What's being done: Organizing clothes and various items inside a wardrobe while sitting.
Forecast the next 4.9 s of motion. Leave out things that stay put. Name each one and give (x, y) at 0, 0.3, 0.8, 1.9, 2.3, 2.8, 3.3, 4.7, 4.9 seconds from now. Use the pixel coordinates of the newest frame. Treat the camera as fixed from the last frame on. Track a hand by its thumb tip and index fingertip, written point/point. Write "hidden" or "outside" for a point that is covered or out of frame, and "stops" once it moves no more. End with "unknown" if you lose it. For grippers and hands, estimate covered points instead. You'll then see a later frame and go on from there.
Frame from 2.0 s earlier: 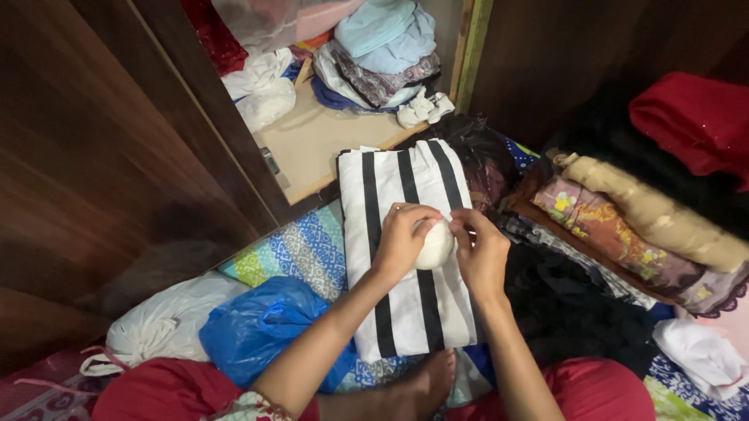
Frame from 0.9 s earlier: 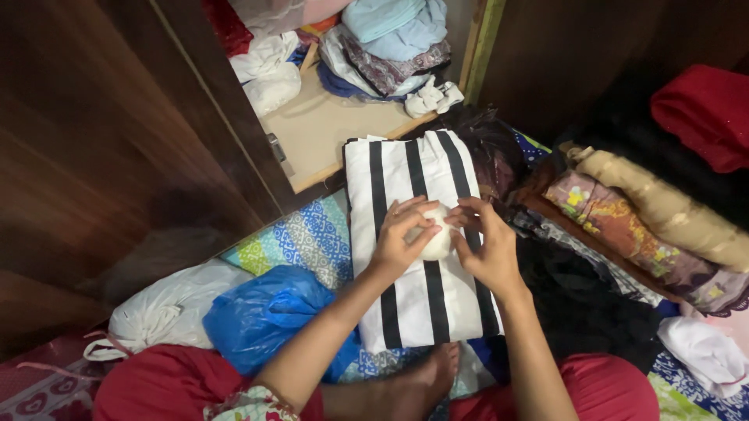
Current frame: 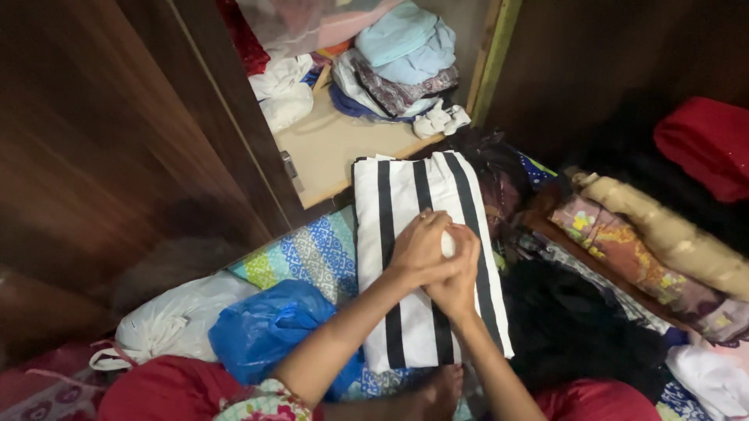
white rolled cloth ball: (446, 244) (450, 237) (452, 230) (446, 238) (450, 225) (374, 136) (319, 94) (321, 76) (317, 81)
left hand: (460, 256)/(446, 225) (472, 230)/(454, 225) (482, 209)/(457, 228) (450, 210)/(431, 186) (428, 244)/(422, 211) (418, 260)/(411, 223) (417, 250)/(413, 228) (315, 87)/(315, 65) (327, 98)/(312, 70)
right hand: (420, 264)/(448, 226) (424, 254)/(460, 223) (428, 235)/(466, 208) (428, 251)/(455, 219) (445, 223)/(478, 209) (405, 133)/(391, 137) (397, 187)/(401, 177) (425, 196)/(424, 190) (422, 199)/(421, 193)

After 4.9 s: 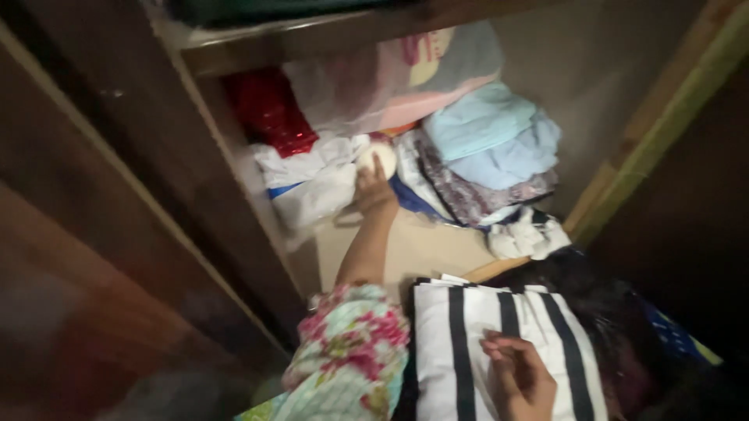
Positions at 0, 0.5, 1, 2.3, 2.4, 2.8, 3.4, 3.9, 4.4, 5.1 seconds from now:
black and white striped cloth: (509, 374) (509, 374) (509, 374) (509, 374) (486, 414) (484, 403) (485, 416) (502, 329) (416, 186) (389, 232)
light blue folded garment: (493, 136) (493, 136) (487, 110) (472, 132) stops
left hand: (385, 180)/(373, 149) (518, 195)/(527, 171) (480, 110)/(472, 111) (472, 291)/(452, 250) (441, 332)/(406, 295) (437, 400)/(433, 365) (422, 401)/(438, 381) (460, 258)/(469, 255) (407, 202)/(397, 156) (408, 267)/(396, 223)
right hand: (499, 351)/(499, 340) (492, 363)/(490, 347) (498, 368)/(492, 350) (502, 345)/(488, 343) (518, 374)/(511, 356) outside outside (587, 405)/(561, 362) (433, 205)/(421, 196) (422, 235)/(434, 224)

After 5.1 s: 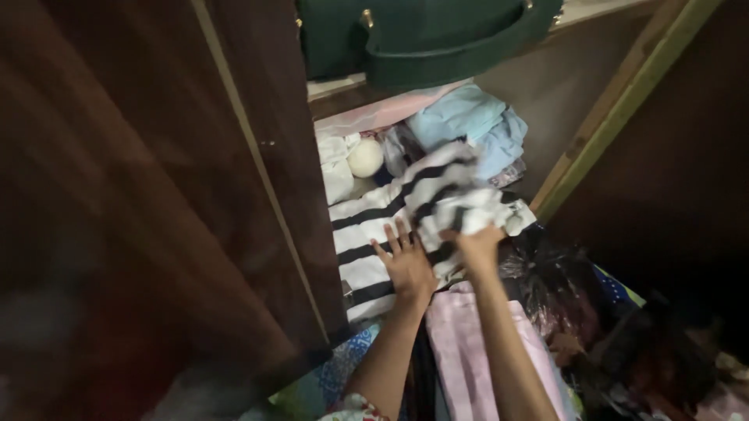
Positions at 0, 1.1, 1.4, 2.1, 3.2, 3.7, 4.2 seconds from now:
black and white striped cloth: (398, 232) (361, 227) (348, 216) (356, 213) (393, 214) stops
pink-topped stack of folded clothes: (486, 357) (486, 357) (486, 357) (486, 357) (511, 345) (511, 338) (502, 340)
left hand: (431, 266)/(413, 224) (385, 275)/(364, 254) (404, 165)/(387, 151) (391, 209)/(363, 189) (494, 351)/(425, 323) (502, 351)/(439, 327) (478, 345)/(429, 355)
right hand: (445, 234)/(455, 222) (369, 283)/(332, 267) (334, 280)/(317, 259) (412, 315)/(407, 296) (527, 360)/(579, 343) (533, 352)/(577, 337) (529, 365)/(574, 355)

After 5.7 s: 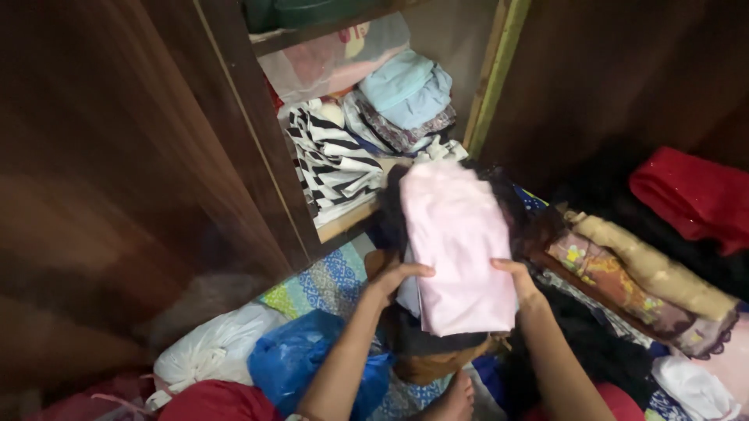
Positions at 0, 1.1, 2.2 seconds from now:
pink-topped stack of folded clothes: (456, 249) (296, 140) (293, 135)
left hand: (427, 269)/(428, 261) (344, 128)/(310, 93) (332, 122)/(296, 109)
right hand: (493, 262)/(477, 262) (335, 146)/(295, 119) (339, 227)/(334, 198)

